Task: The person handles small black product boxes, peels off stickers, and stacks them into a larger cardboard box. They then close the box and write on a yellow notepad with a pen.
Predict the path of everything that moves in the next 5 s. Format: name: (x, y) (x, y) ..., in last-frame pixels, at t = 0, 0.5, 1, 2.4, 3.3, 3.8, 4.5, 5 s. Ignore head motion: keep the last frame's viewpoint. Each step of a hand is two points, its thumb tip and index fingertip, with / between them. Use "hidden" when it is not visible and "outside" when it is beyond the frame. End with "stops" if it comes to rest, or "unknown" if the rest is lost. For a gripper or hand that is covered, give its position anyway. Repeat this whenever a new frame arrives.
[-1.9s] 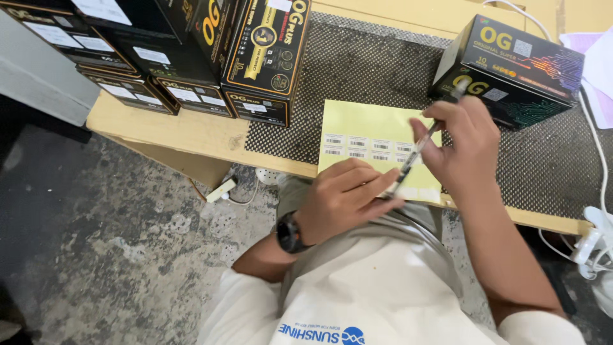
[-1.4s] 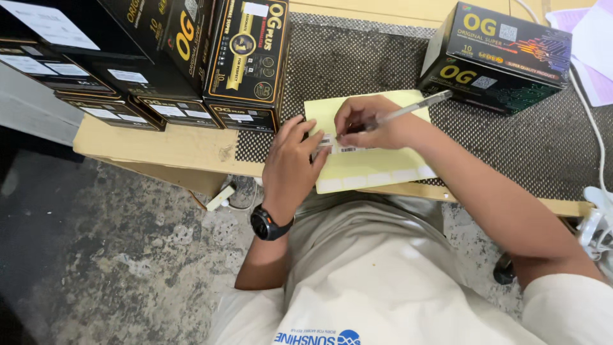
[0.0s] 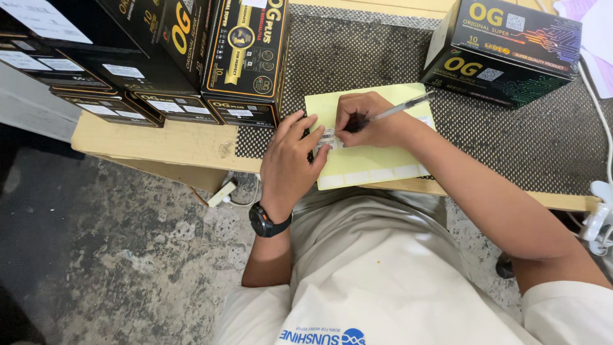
ballpoint pen: (383, 114) (399, 102) (415, 102) (444, 90) (439, 105) (443, 108) (468, 105) (467, 108)
right hand: (338, 141)/(340, 135) (346, 139)/(347, 131) (363, 139)/(366, 131) (391, 138)/(392, 126) (386, 133)/(389, 127) (387, 135)/(390, 129) (410, 132)/(413, 125) (410, 132)/(412, 125)

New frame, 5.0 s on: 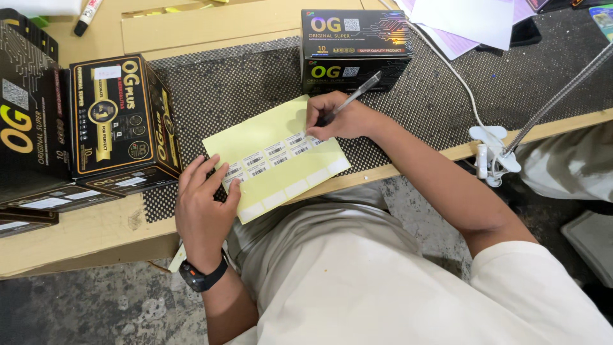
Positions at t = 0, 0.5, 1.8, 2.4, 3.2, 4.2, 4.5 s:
ballpoint pen: (344, 104) (346, 104) (369, 98) (372, 101) (280, 140) (290, 124) (306, 125)
left hand: (236, 185)/(227, 169) (236, 185)/(226, 170) (236, 184)/(228, 170) (245, 194)/(228, 173) stops
right hand: (307, 141)/(306, 134) (307, 140)/(307, 135) (327, 130)/(328, 124) (320, 132)/(325, 124) (247, 183)/(251, 175) (252, 170)/(255, 162) (272, 167)/(273, 163)

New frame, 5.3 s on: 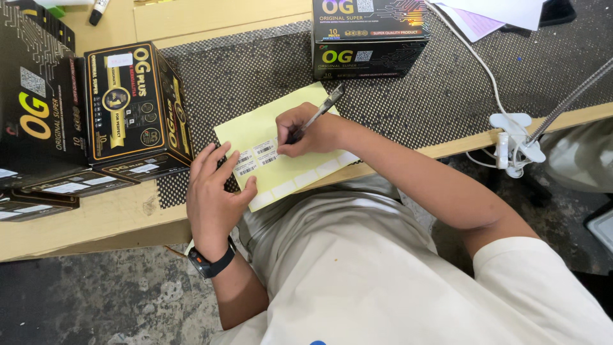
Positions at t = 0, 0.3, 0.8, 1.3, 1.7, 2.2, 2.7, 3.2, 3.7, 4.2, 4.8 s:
ballpoint pen: (312, 119) (313, 118) (315, 117) (342, 108) (337, 110) (341, 111) (341, 112) (366, 102) (366, 105) (368, 105) (392, 91)
right hand: (279, 158)/(281, 150) (280, 157)/(282, 151) (282, 158)/(284, 150) (303, 149)/(305, 143) (301, 149)/(303, 144) (301, 149)/(304, 144) (304, 150)/(308, 145) (324, 138)/(327, 132) (323, 139)/(326, 132) (324, 139)/(329, 132) (343, 130)/(351, 124)

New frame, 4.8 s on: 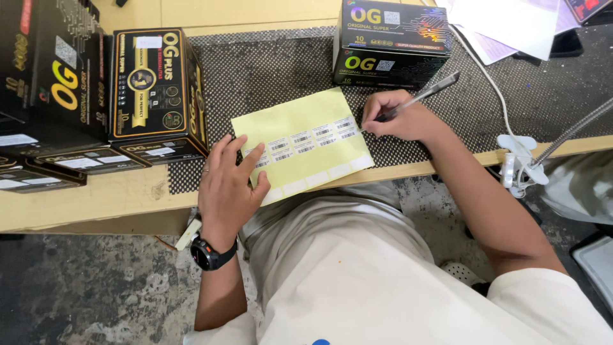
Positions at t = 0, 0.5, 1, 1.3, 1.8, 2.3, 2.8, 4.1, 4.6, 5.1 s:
ballpoint pen: (411, 101) (405, 105) (412, 103) (413, 106) (388, 128) (377, 104) (377, 103) (262, 131) stops
yellow sheet of barcode stickers: (303, 145) (302, 145) (304, 143) (304, 144) (298, 144) (285, 150) (216, 100) (259, 104) stops
left hand: (262, 178)/(262, 154) (261, 179)/(260, 152) (260, 178)/(260, 152) (260, 179)/(260, 153) (248, 195)/(271, 167) (264, 199)/(272, 191) (197, 138)/(200, 127) outside (424, 206)/(424, 203) (380, 149)/(371, 145)
right hand: (359, 135)/(367, 129) (356, 134)/(362, 130) (364, 132)/(373, 132) (364, 133)/(374, 131) (373, 117)/(389, 132) (372, 124)/(391, 136) (372, 123)/(377, 132) (301, 125)/(304, 128) (318, 109)/(321, 114) (321, 95)/(317, 105)

